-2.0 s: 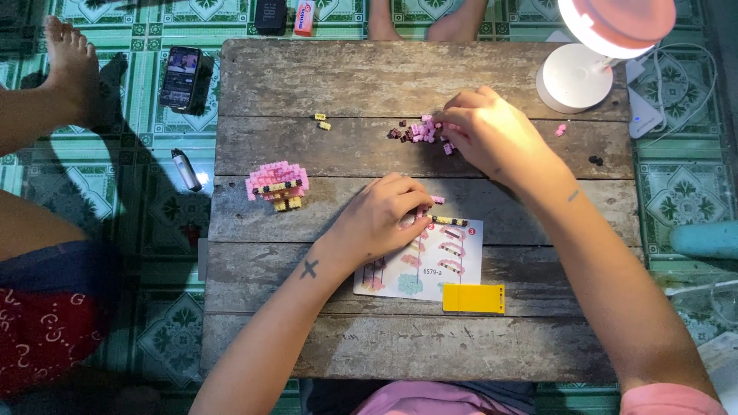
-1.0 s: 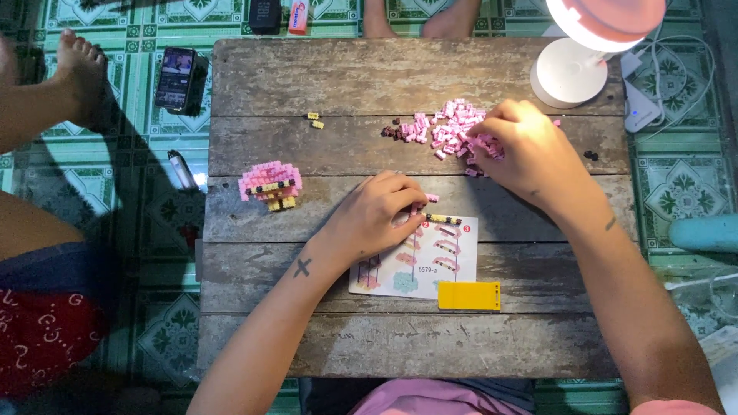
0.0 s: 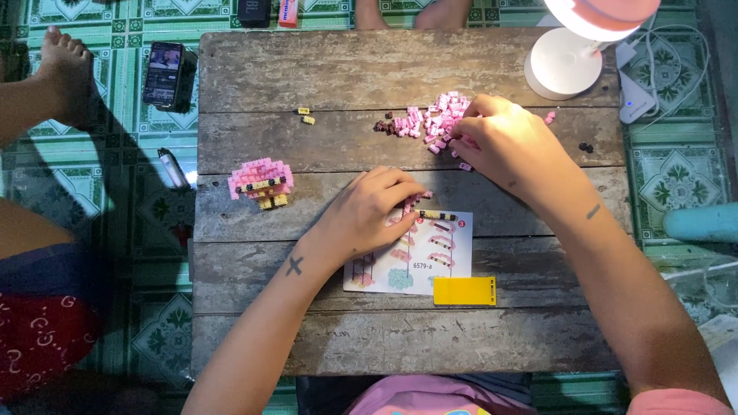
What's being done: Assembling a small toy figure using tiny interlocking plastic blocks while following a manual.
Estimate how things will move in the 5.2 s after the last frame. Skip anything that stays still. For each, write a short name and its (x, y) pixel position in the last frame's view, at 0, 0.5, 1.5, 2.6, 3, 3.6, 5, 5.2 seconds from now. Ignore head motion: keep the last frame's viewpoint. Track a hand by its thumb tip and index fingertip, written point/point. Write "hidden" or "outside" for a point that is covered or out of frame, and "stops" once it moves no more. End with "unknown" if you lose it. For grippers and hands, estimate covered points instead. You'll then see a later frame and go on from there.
left hand: (416, 215)/(421, 194) (409, 203)/(422, 170) (418, 216)/(422, 203) (417, 217)/(421, 203) (418, 217)/(423, 198) (418, 218)/(425, 198) (430, 204)/(434, 184) (433, 200)/(433, 192)
right hand: (460, 150)/(463, 141) (463, 150)/(460, 138) (447, 205)/(449, 198) (464, 158)/(463, 151) (460, 162)/(459, 154) (452, 210)/(449, 202) (470, 172)/(467, 167) (470, 176)/(463, 167)

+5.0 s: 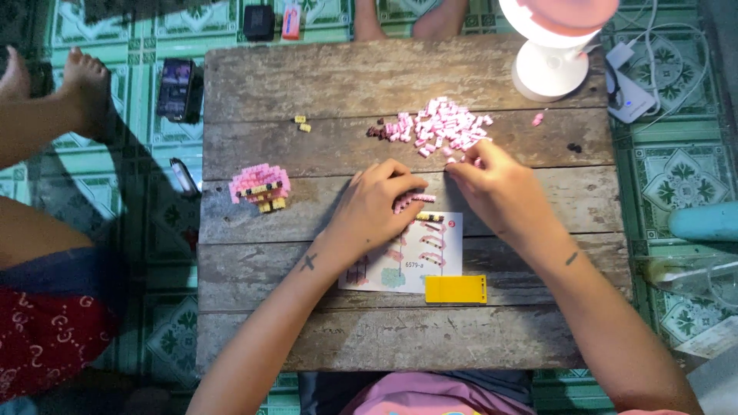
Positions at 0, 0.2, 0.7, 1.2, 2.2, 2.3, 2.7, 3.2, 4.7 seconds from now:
pink block frame with yellow and black strip: (419, 207) (422, 207) (425, 186) (431, 192) (424, 201) (421, 207) (413, 211) (416, 214) (409, 177)
tiny pink block: (451, 161) (446, 164) (445, 178) (440, 180) hidden hidden hidden hidden hidden
left hand: (419, 206)/(423, 186) (422, 201)/(422, 194) (431, 190)/(431, 173) (434, 194)/(436, 180) (426, 200)/(431, 191) (423, 203)/(427, 194) (394, 181)/(418, 179) (405, 227)/(423, 200) (393, 163)/(421, 154)
right hand: (457, 175)/(454, 171) (455, 178)/(448, 169) (452, 180)/(448, 168) (451, 182)/(446, 172) (462, 167)/(463, 162) (462, 168)/(459, 160) (455, 176)/(453, 171) (455, 207)/(445, 198) (452, 210)/(445, 198)

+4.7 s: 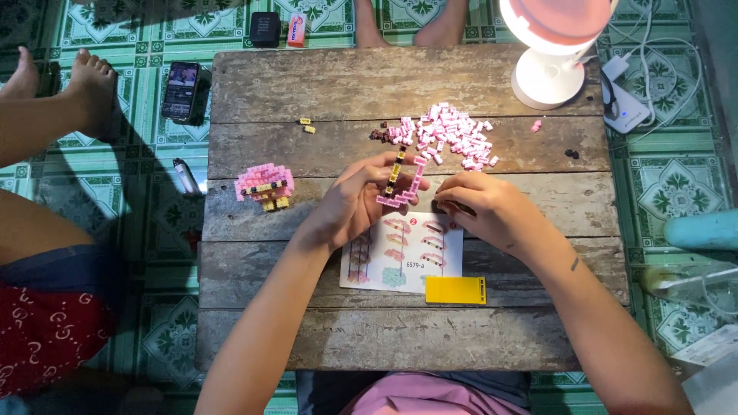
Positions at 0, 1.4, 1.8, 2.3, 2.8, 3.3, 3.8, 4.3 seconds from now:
pink block frame with yellow and black strip: (402, 180) (419, 224) (422, 223) (419, 224) (415, 221) stops
tiny pink block: hidden hidden hidden hidden hidden (432, 167) (421, 175) (412, 181)
left hand: (386, 166)/(415, 157) (418, 233)/(417, 218) (418, 232)/(413, 220) (419, 234)/(411, 222) (414, 224)/(425, 204) (416, 164)/(421, 157) (406, 186)/(410, 181) (404, 186)/(408, 181)
right hand: (446, 212)/(439, 201) (444, 222)/(442, 218) (445, 224)/(442, 220) (443, 228)/(442, 224) (443, 173)/(443, 167) (447, 183)/(443, 175) (433, 178)/(426, 171) (423, 187)/(419, 181)

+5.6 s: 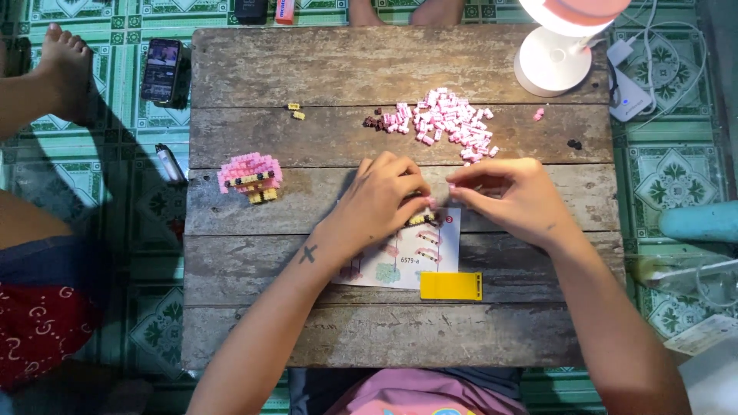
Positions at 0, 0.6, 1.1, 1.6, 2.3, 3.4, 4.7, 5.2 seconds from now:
pink and yellow block figure: (251, 176) (251, 176) (251, 176) (251, 176) (251, 176) (251, 176) (426, 183) (423, 184)
pink block frame with yellow and black strip: (420, 211) (426, 191) (426, 190) (426, 189) (424, 185) (428, 192) (427, 169) (423, 172)
left hand: (425, 201)/(423, 197) (431, 190)/(438, 182) (431, 188)/(437, 179) (430, 189)/(436, 178) (431, 193)/(438, 166) (425, 187)/(432, 165) (419, 188)/(427, 126) (398, 189)/(408, 167)
right hand: (459, 197)/(451, 182) (457, 194)/(450, 180) (455, 192)/(448, 177) (449, 190)/(446, 176) (450, 190)/(444, 174) (463, 187)/(459, 171) (456, 187)/(461, 171) (449, 186)/(447, 175)

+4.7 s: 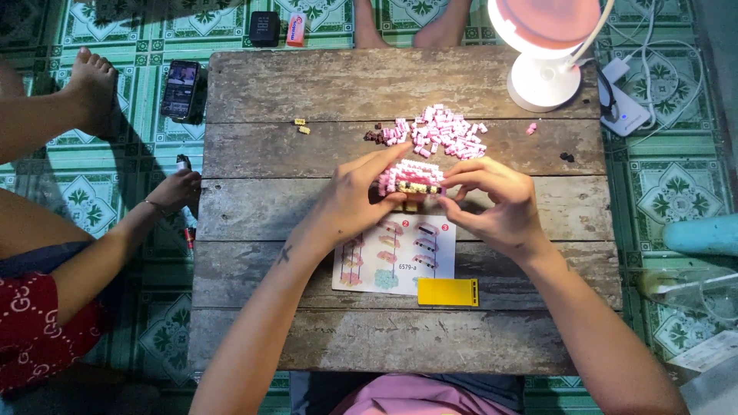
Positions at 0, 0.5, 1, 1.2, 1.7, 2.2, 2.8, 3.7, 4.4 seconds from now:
pink block frame with yellow and black strip: (411, 180) (407, 182) (412, 181) (410, 181) (416, 192) (418, 196) (422, 204) stops
left hand: (406, 198)/(411, 141) (384, 198)/(393, 177) (395, 187)/(393, 178) (396, 189)/(395, 173) (421, 209)/(408, 174) (423, 213)/(406, 187) (425, 217)/(425, 161) (427, 217)/(414, 199) (428, 211)/(413, 190)
right hand: (439, 196)/(442, 181) (433, 195)/(430, 186) (437, 196)/(432, 188) (431, 196)/(431, 177) (426, 202)/(430, 165) (428, 215)/(427, 164) (433, 214)/(435, 164) (429, 213)/(434, 193) (430, 206)/(436, 186)

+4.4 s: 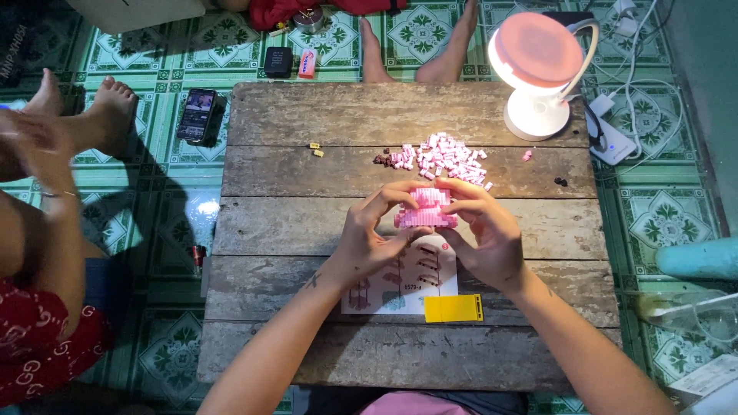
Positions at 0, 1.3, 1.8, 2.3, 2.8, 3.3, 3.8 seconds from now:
pink and yellow block figure: (427, 209) (429, 191) (430, 197) (426, 209) (431, 207) stops
pink block frame with yellow and black strip: (427, 219) (429, 198) (430, 190) (427, 194) (432, 193) stops
left hand: (432, 228)/(417, 209) (413, 204)/(411, 192) (416, 203)/(408, 176) (396, 184)/(403, 193) (412, 194)/(415, 179) (410, 196)/(416, 185) (411, 199)/(416, 187)
right hand: (432, 225)/(438, 207) (445, 211)/(455, 192) (454, 194)/(456, 182) (435, 219)/(442, 180) (448, 211)/(457, 183) (452, 207)/(459, 191) (455, 200)/(458, 189)

